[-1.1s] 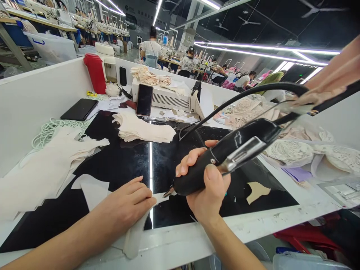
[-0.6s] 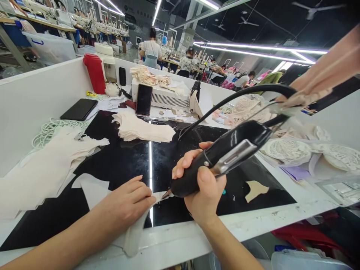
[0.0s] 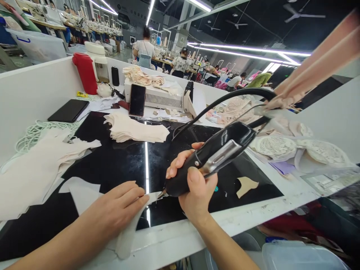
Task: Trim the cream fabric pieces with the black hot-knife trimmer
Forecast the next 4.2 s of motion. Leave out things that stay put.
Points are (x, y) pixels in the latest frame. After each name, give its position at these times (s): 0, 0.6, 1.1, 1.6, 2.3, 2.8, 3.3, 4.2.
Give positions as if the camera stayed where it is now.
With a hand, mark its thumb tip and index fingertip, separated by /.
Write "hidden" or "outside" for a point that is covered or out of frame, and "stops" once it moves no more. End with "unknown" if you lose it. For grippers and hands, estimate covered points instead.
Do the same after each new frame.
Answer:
black hot-knife trimmer: (211, 159) (196, 158) (221, 175) (227, 179) (207, 166) (195, 160) (206, 176) (193, 163)
cream fabric piece: (102, 213) (107, 206) (110, 201) (109, 198) (112, 199) (114, 198) (118, 199) (119, 199)
right hand: (187, 165)/(193, 149) (165, 175)/(181, 165) (192, 181)/(202, 161) (198, 188)/(205, 165) (184, 172)/(191, 155) (172, 164)/(181, 149) (177, 184)/(187, 163) (168, 166)/(178, 153)

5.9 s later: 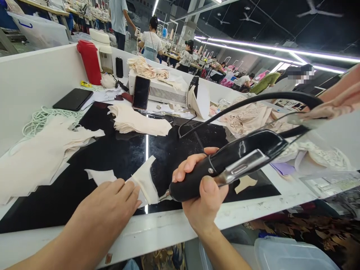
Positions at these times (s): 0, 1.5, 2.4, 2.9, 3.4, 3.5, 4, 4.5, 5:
black hot-knife trimmer: (228, 165) (231, 155) (225, 154) (232, 163) (236, 158) (235, 156) (222, 151) (220, 152) (227, 157)
cream fabric piece: (130, 184) (122, 185) (121, 200) (124, 211) (126, 218) (126, 218) (128, 219) (130, 214) (129, 212)
left hand: (131, 199)/(136, 199) (143, 202)/(155, 202) (157, 232)/(159, 210) (146, 202)/(153, 201) (140, 199)/(150, 198) (139, 200)/(149, 198) (139, 201)/(149, 199) (148, 192)/(148, 195) (136, 191)/(143, 194)
right hand: (202, 173)/(207, 154) (200, 159)/(204, 145) (191, 159)/(198, 145) (198, 171)/(202, 151) (198, 163)/(203, 147) (195, 160)/(201, 145) (186, 153)/(193, 141) (182, 156)/(191, 142) (187, 160)/(195, 145)

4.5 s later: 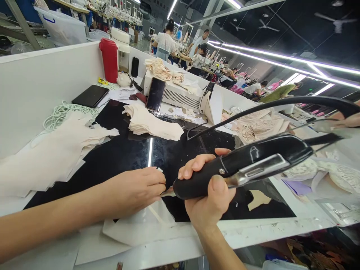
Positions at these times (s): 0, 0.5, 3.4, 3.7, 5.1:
black hot-knife trimmer: (243, 167) (251, 174) (267, 139) stops
cream fabric piece: (139, 219) (140, 216) (163, 132) (156, 117) (151, 120)
left hand: (158, 198)/(158, 200) (148, 196)/(153, 199) (145, 117)/(135, 116) (140, 98)/(138, 101) unknown
right hand: (212, 171)/(218, 154) (218, 176)/(223, 158) (163, 134)/(165, 137) (169, 115)/(170, 117) (146, 127)/(152, 117)

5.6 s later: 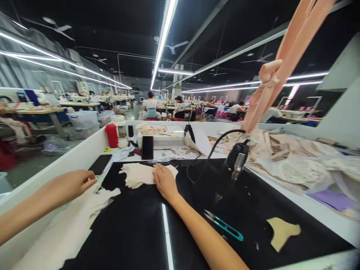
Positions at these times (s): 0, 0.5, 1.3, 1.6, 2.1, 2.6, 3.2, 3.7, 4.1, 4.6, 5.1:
black hot-knife trimmer: (236, 160) (236, 160) (236, 160) (236, 160) (236, 160) (236, 160) (236, 160) (237, 170) (220, 175) (213, 175) (214, 177)
cream fabric piece: (70, 225) (44, 238) (135, 225) (140, 225) (140, 245) (132, 262) (137, 258) (138, 268) (138, 269) outside outside
left hand: (96, 180)/(93, 184) (84, 205)/(77, 210) (140, 201)/(142, 218) (147, 200)/(147, 219) (157, 219)/(148, 234) (133, 249)/(124, 262) (167, 262)/(172, 261) outside/(181, 269) (174, 252)/(182, 254) (181, 257)/(187, 251) (182, 252)/(185, 254)
right hand: (152, 174)/(152, 166) (153, 175)/(153, 169) (141, 211)/(140, 220) (146, 220)/(148, 225) (157, 215)/(150, 215) (164, 249)/(160, 250) (258, 227)/(258, 220) (230, 172)/(227, 164) (199, 182)/(206, 162) (192, 178)/(199, 165) (192, 181)/(198, 170)

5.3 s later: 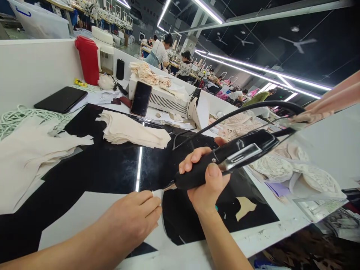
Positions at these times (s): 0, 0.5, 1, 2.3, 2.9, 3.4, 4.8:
black hot-knife trimmer: (226, 158) (228, 157) (227, 156) (230, 160) (244, 163) (256, 165) hidden
left hand: (159, 214)/(158, 213) (158, 218)/(157, 215) (157, 217)/(158, 211) (155, 216)/(158, 208) (155, 221)/(158, 207) (155, 220)/(158, 209) (151, 217)/(157, 208)
right hand: (207, 159)/(216, 145) (208, 161)/(216, 143) (209, 160)/(215, 144) (207, 160)/(217, 145) (203, 163)/(211, 150) (199, 162)/(212, 144) (202, 160)/(211, 147)

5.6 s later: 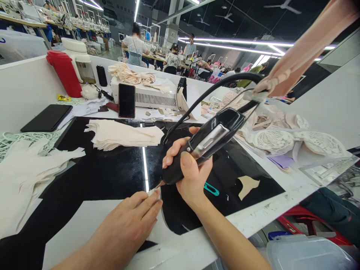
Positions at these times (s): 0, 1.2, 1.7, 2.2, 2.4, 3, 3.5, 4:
black hot-knife trimmer: (204, 146) (203, 146) (199, 147) (210, 142) (217, 152) (226, 158) (219, 154) (219, 153)
cream fabric piece: (105, 227) (104, 228) (103, 225) (107, 217) (100, 215) (94, 215) (95, 214) (96, 209)
left hand: (155, 213)/(159, 204) (152, 212)/(159, 206) (150, 212)/(161, 209) (151, 212)/(158, 198) (143, 195)/(148, 180) (159, 212)/(164, 199) (155, 212)/(163, 199) (156, 215)/(163, 199)
right hand: (180, 152)/(193, 136) (181, 151)/(193, 134) (178, 150)/(187, 143) (176, 148)/(196, 143) (188, 150)/(203, 148) (198, 160)/(209, 153) (191, 155)/(205, 150) (191, 154)/(207, 141)

